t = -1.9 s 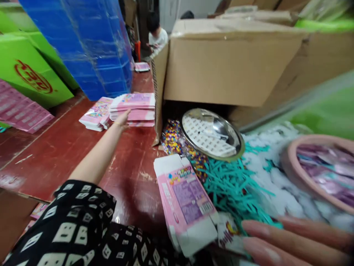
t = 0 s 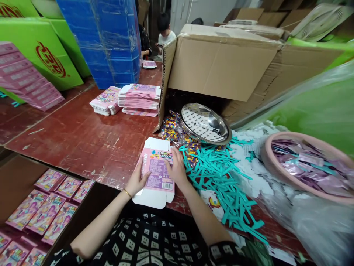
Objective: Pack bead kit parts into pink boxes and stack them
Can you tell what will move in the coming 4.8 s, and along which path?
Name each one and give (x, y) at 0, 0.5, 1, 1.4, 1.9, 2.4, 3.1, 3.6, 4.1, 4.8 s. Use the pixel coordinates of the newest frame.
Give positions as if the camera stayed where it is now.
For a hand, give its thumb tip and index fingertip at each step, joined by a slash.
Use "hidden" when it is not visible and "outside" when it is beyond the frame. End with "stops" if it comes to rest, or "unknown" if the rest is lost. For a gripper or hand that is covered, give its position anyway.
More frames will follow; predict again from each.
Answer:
pink bead kit box: (158, 171) (157, 185) (153, 212) (149, 221) (153, 220) (175, 226) (157, 198) (166, 204) (153, 185) (153, 185)
small stack of flat pink boxes: (158, 177) (181, 170) stops
small purple sachet: hidden hidden hidden hidden hidden hidden (308, 159) (195, 185) hidden hidden
left hand: (150, 172)/(142, 156) (154, 180)/(154, 173) (150, 181)/(147, 171) (149, 194)/(144, 189) (156, 199)/(148, 192) (148, 201)/(139, 186) (157, 188)/(147, 165) (168, 182)/(161, 169) (151, 161)/(141, 153) (149, 166)/(143, 153)
right hand: (163, 159)/(168, 149) (158, 155)/(161, 157) (166, 179)/(162, 177) (158, 196)/(159, 195) (163, 206)/(163, 192) (195, 219)/(183, 211) (293, 153)/(296, 154) (188, 180)/(185, 183) (226, 151)/(223, 151) (207, 196)/(209, 190)

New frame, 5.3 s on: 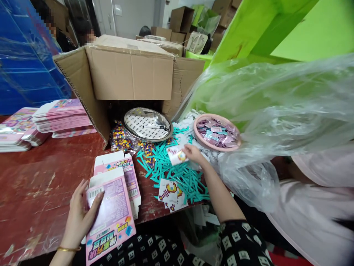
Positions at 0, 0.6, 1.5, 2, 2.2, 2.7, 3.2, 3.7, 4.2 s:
pink bead kit box: (110, 216) (111, 222) (111, 222) (111, 222) (111, 222) (111, 222) (111, 222) (112, 223) (104, 239)
pixel pattern card: (177, 154) (178, 145) (176, 150) (116, 186) (108, 187) (113, 185) (107, 184) (111, 174) (102, 191)
bag of colored beads: hidden (118, 144) (113, 141) (121, 198) (109, 208) (115, 205) (115, 198) hidden hidden
white plastic pegboard: hidden (182, 140) (184, 143) (126, 174) (117, 172) (123, 187) (122, 179) (116, 168) (112, 174)
teal plastic tool: hidden hidden hidden hidden (141, 161) (137, 161) (117, 180) (112, 171) (111, 185)
left hand: (101, 193)/(90, 180) (122, 161)/(120, 154) (110, 140)/(98, 148) (120, 195)/(113, 177) (113, 193)/(107, 181) (118, 186)/(118, 183) (112, 182)/(111, 168) (117, 214)/(84, 194) (105, 217)/(99, 204)
right hand: (181, 151)/(179, 154) (174, 145)/(182, 135) (178, 148)/(183, 142) (119, 186)/(126, 175) (136, 168)/(140, 160) (144, 176)/(135, 174) (112, 187)/(122, 161) (107, 171)/(111, 159) (105, 186)/(110, 168)

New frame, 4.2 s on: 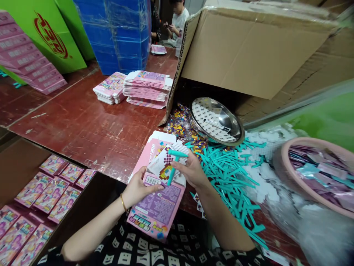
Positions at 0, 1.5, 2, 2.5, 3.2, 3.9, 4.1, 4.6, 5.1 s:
pink bead kit box: (158, 201) (160, 174) (164, 165) (163, 167) (165, 163) (169, 167) (167, 168) stops
bag of colored beads: hidden (166, 172) (159, 164) (168, 167) hidden hidden hidden hidden hidden
teal plastic tool: (174, 163) hidden (168, 165) (187, 167) hidden hidden hidden hidden hidden
left hand: (162, 185)/(156, 171) (165, 191)/(155, 163) (168, 179)/(155, 157) (166, 181)/(154, 158) (165, 176)/(154, 156) (159, 177)/(154, 164) (159, 172)/(165, 168) (158, 177)/(164, 171) (164, 180)/(159, 171)
right hand: (172, 162)/(175, 147) (190, 187)/(169, 174) (176, 167)/(164, 158) (194, 175)/(179, 165) (166, 174)/(171, 169) (180, 179)/(187, 165) (181, 177)/(171, 167) (181, 177)/(170, 169) (176, 185)/(168, 171)

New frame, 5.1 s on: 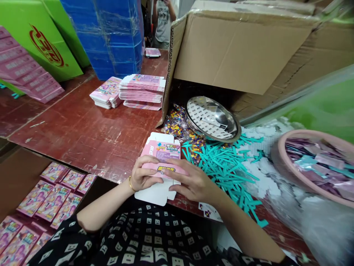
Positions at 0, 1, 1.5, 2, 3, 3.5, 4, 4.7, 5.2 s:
pink bead kit box: (165, 171) (104, 151) stops
pink bead kit box: (164, 151) (162, 167) (160, 158) (170, 157) (166, 164) (159, 160) (167, 187) (156, 178) (157, 181)
left hand: (161, 180)/(155, 172) (159, 173)/(150, 157) (160, 173)/(166, 166) (161, 160)/(152, 156) (156, 167)/(160, 168) (129, 163)/(116, 156) unknown
right hand: (172, 184)/(163, 170) (159, 151)/(163, 142) unknown

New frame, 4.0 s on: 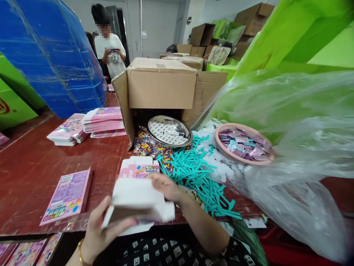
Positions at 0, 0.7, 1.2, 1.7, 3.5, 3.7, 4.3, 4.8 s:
pink bead kit box: (138, 203) (134, 202) (135, 205) (129, 202) (128, 203) (128, 204) (127, 208) (127, 208)
pixel pattern card: hidden (188, 197) (188, 197) (188, 197) (192, 195) (192, 193) (152, 182) (121, 178)
right hand: (150, 180)/(145, 184) (169, 162)/(165, 159) (202, 144)/(208, 139) (160, 181)/(161, 172) (192, 186)/(189, 187) (194, 183)/(192, 187) (162, 168)/(158, 165) (150, 156)/(145, 147)

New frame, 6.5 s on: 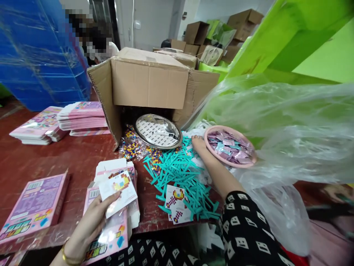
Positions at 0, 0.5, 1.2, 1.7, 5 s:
pink bead kit box: (108, 225) (108, 225) (108, 225) (108, 225) (99, 197)
pixel pattern card: (118, 189) (129, 184) (121, 190) (127, 195) hidden
bag of colored beads: (123, 177) (129, 171) (132, 200) (135, 212) (108, 193)
white plastic pegboard: (196, 140) (161, 170) (124, 188) (130, 199) hidden
teal plastic tool: hidden hidden hidden (199, 166) (90, 202)
left hand: (123, 192)/(123, 186) (130, 180)/(131, 175) (132, 194)/(125, 182) (136, 203)/(130, 191) unknown
right hand: (195, 142)/(193, 138) (170, 148)/(170, 144) (185, 160)/(184, 158) (196, 162)/(197, 163) (92, 209)/(95, 194)

